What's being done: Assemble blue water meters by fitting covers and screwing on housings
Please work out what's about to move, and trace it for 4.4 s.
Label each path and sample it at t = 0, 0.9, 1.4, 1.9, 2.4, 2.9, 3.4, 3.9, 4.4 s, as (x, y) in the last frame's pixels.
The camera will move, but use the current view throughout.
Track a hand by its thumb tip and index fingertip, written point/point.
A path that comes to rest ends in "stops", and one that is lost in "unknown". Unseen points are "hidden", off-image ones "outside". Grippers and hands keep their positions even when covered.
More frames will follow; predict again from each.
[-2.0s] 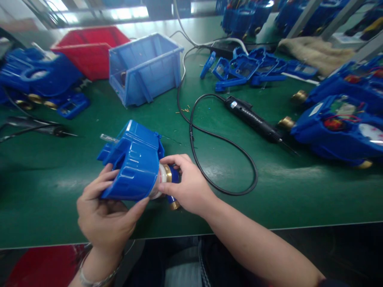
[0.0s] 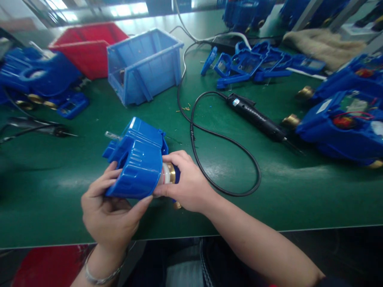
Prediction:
blue plastic meter housing: (136, 158) (141, 156) (158, 153) (149, 152) (138, 151) (137, 151) (138, 153) (135, 153) (141, 154)
water meter body with white dial and brass fittings: (169, 177) (166, 180) (181, 176) (179, 174) (176, 170) (176, 170) (175, 170) (177, 169) (176, 164)
left hand: (152, 193)/(119, 175) (148, 188)/(136, 173) (156, 196)/(146, 191) unknown
right hand: (150, 194)/(157, 159) (154, 199)/(162, 158) (166, 192)/(176, 157) (182, 189)/(183, 159) (190, 182)/(184, 178) (192, 182)/(185, 186) (173, 188)/(168, 178) (188, 164)/(185, 172) (182, 153)/(179, 156)

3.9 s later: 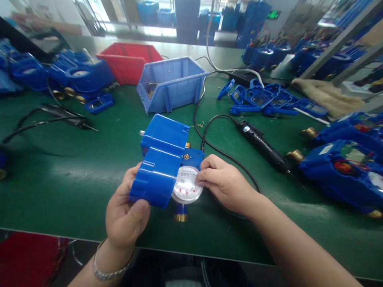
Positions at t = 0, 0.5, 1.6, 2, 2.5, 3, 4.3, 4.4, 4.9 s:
blue plastic meter housing: (159, 160) (161, 161) (175, 167) (167, 160) (166, 161) stops
water meter body with white dial and brass fittings: (187, 181) (188, 177) (200, 177) (197, 179) stops
left hand: (145, 196)/(148, 182) (151, 195)/(154, 189) (170, 205)/(166, 200) (159, 193)/(164, 176) (157, 195)/(157, 171) (155, 197)/(157, 174) stops
right hand: (200, 179)/(196, 186) (197, 168)/(194, 170) (208, 172)/(202, 179) (208, 167)/(205, 164) (197, 176)/(199, 165) (198, 176)/(199, 169) (198, 176)/(195, 167) (199, 175)/(194, 165) (198, 175)/(198, 168)

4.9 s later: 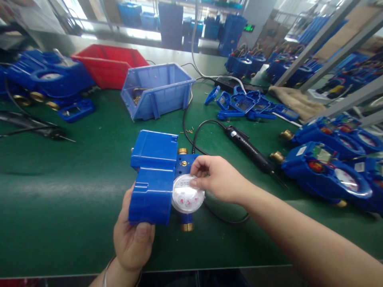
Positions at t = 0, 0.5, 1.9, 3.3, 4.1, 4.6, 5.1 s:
blue plastic meter housing: (153, 176) (153, 177) (155, 176) (136, 181) stops
water meter body with white dial and brass fittings: (187, 191) (187, 192) (187, 192) (178, 190) (177, 189) (176, 189) (172, 189)
right hand: (190, 185)/(190, 178) (191, 184)/(190, 173) (189, 172)/(188, 179) (174, 211)/(178, 166) (170, 207)/(171, 168) stops

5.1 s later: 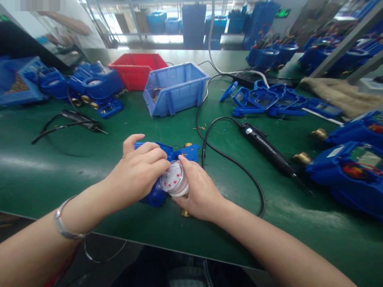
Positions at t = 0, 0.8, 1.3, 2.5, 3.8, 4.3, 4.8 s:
left hand: (166, 166)/(167, 173) (169, 170)/(164, 177) (176, 161)/(170, 170) (167, 157)/(165, 164) (161, 181)/(167, 186) (169, 214)/(166, 207) (191, 211)/(184, 197)
right hand: (175, 193)/(177, 158) (175, 193)/(176, 156) (176, 194)/(179, 152) (176, 195)/(177, 157) (176, 195)/(175, 165) (176, 190)/(175, 170) (170, 185)/(174, 188)

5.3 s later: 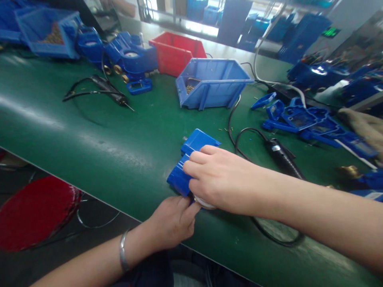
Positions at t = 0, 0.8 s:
left hand: (191, 215)/(202, 206) (192, 190)/(183, 173)

